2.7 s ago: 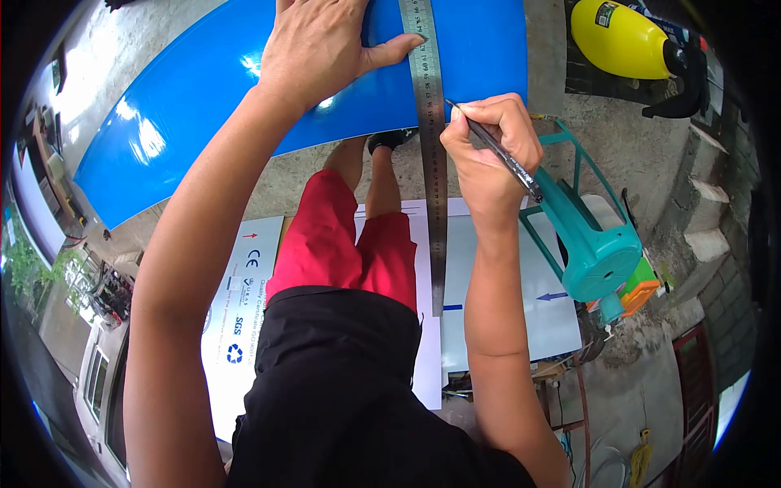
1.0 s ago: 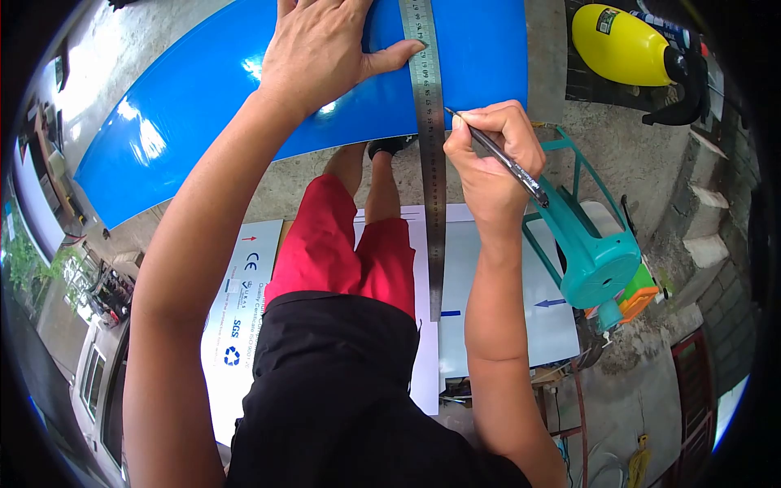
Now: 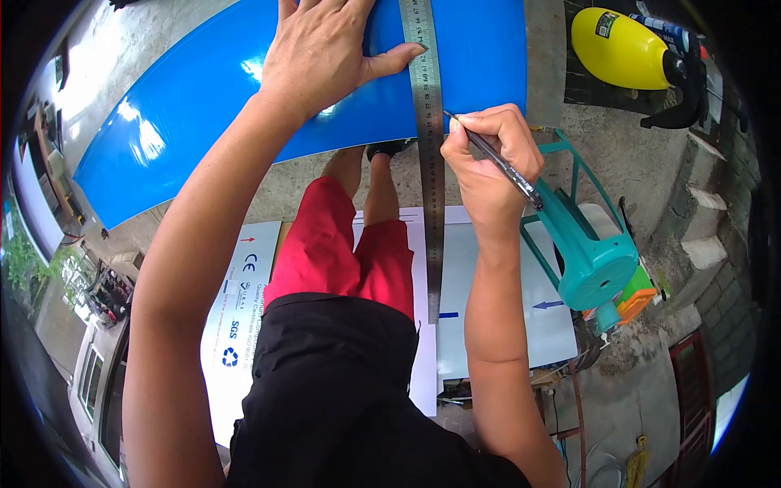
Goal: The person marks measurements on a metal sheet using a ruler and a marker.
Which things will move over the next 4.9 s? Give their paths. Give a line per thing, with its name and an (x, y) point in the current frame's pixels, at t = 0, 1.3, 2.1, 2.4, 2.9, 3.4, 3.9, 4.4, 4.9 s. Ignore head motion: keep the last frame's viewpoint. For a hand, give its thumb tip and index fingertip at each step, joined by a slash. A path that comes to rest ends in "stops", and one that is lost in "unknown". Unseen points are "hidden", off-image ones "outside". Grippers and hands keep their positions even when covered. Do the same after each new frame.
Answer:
black marker pen: (494, 159) (492, 175) stops
right hand: (450, 124)/(466, 124) (450, 139)/(469, 141) stops

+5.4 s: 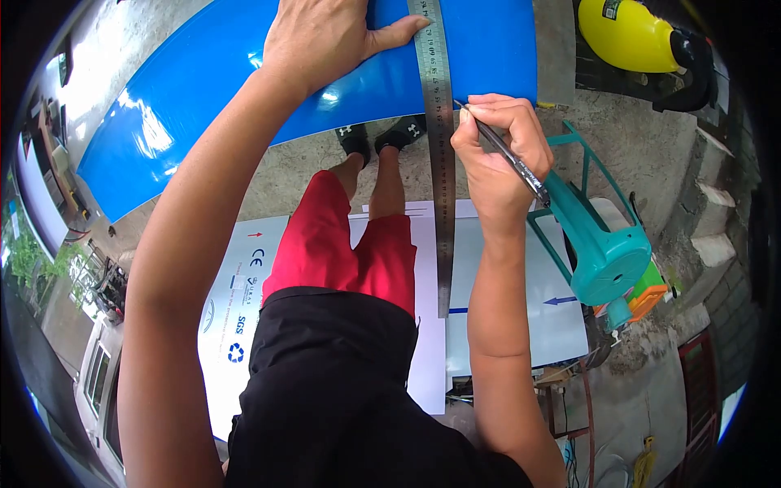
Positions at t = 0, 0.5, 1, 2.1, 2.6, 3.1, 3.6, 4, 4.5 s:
long steel ruler: (439, 118) (434, 118) (430, 117) (249, 122) (104, 225) (118, 219) (123, 202) (122, 199) (137, 189)
black marker pen: (504, 150) (569, 213) (462, 239) (340, 405) (260, 419) (257, 403) (177, 338) (150, 306) (157, 279)
right hand: (459, 114)/(477, 112) (544, 177)/(549, 172) (435, 209)/(429, 210) (315, 370)/(316, 365) (238, 396)/(252, 381) (234, 376)/(246, 364) (162, 315)/(173, 312) (140, 286)/(149, 286) (147, 262)/(154, 261)

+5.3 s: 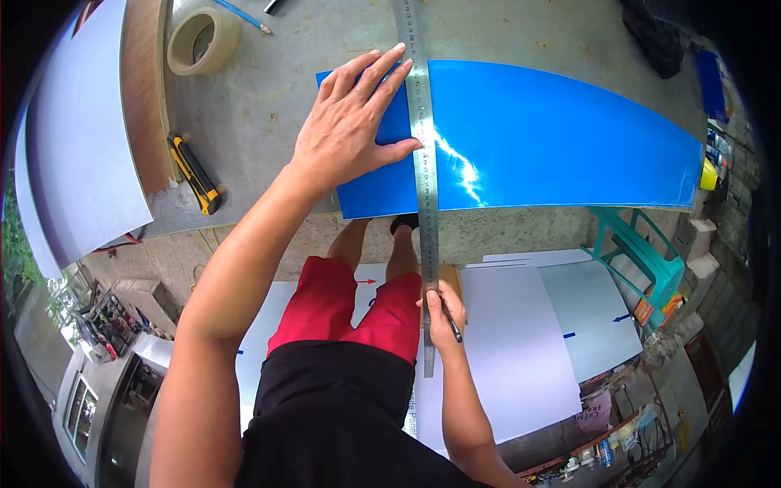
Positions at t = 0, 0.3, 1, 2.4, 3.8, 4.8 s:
long steel ruler: (427, 193) (426, 191) (426, 190) (427, 190) (425, 177) (424, 176)
black marker pen: (449, 317) (448, 316) (445, 318) (447, 319) (513, 300) (486, 131)
right hand: (430, 292)/(425, 284) (429, 291)/(424, 286) (428, 291)/(423, 287) (428, 290)/(422, 289) (516, 272)/(500, 247) (441, 105)/(457, 104)

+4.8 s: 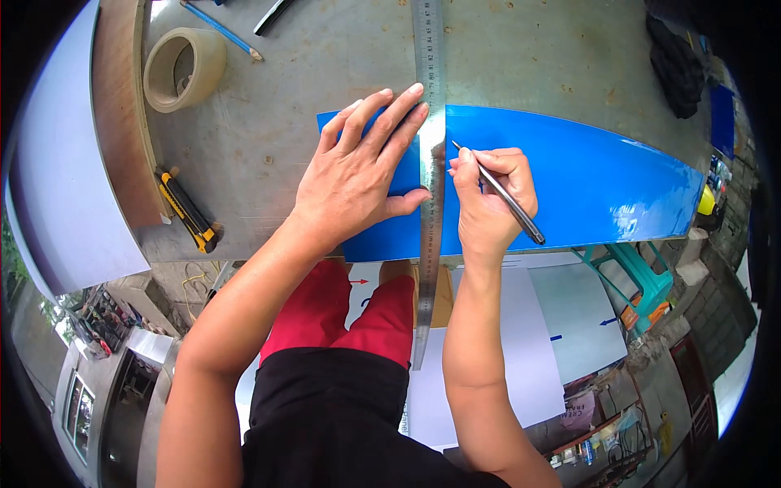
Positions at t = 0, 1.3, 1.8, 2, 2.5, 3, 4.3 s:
right hand: (455, 156)/(472, 158) (449, 149)/(467, 153) (448, 148)/(466, 151) (447, 149)/(466, 151) (446, 149)/(466, 151) (454, 151)/(471, 154) (455, 138)/(472, 142)

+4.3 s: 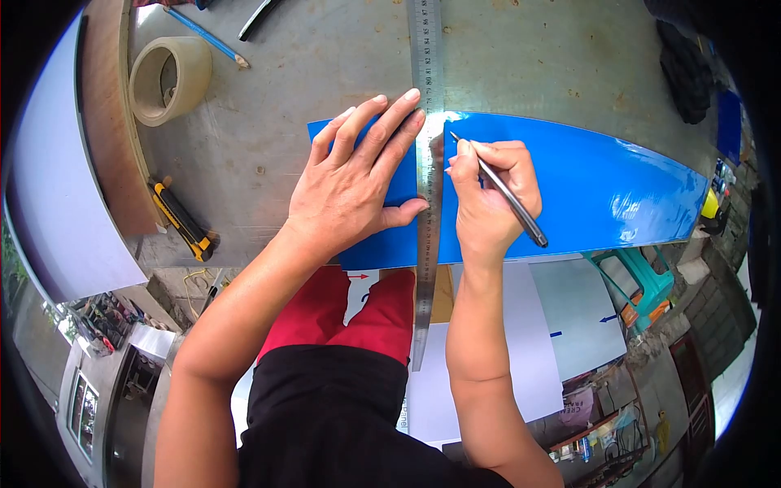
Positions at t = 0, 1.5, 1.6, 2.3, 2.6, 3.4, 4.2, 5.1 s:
long steel ruler: (428, 235) (430, 231) (429, 232) (430, 232) (429, 233) (430, 240) (426, 246) (420, 252)
black marker pen: (499, 189) hidden (493, 184) (494, 184) (493, 184) (489, 335) (443, 342) (442, 338)
left hand: (415, 206)/(417, 118) (420, 205)/(415, 119) (420, 205)/(415, 119) (419, 205)/(416, 119) (416, 207)/(416, 120) (412, 200)/(422, 115) (407, 192)/(409, 106) (408, 187)/(399, 101)

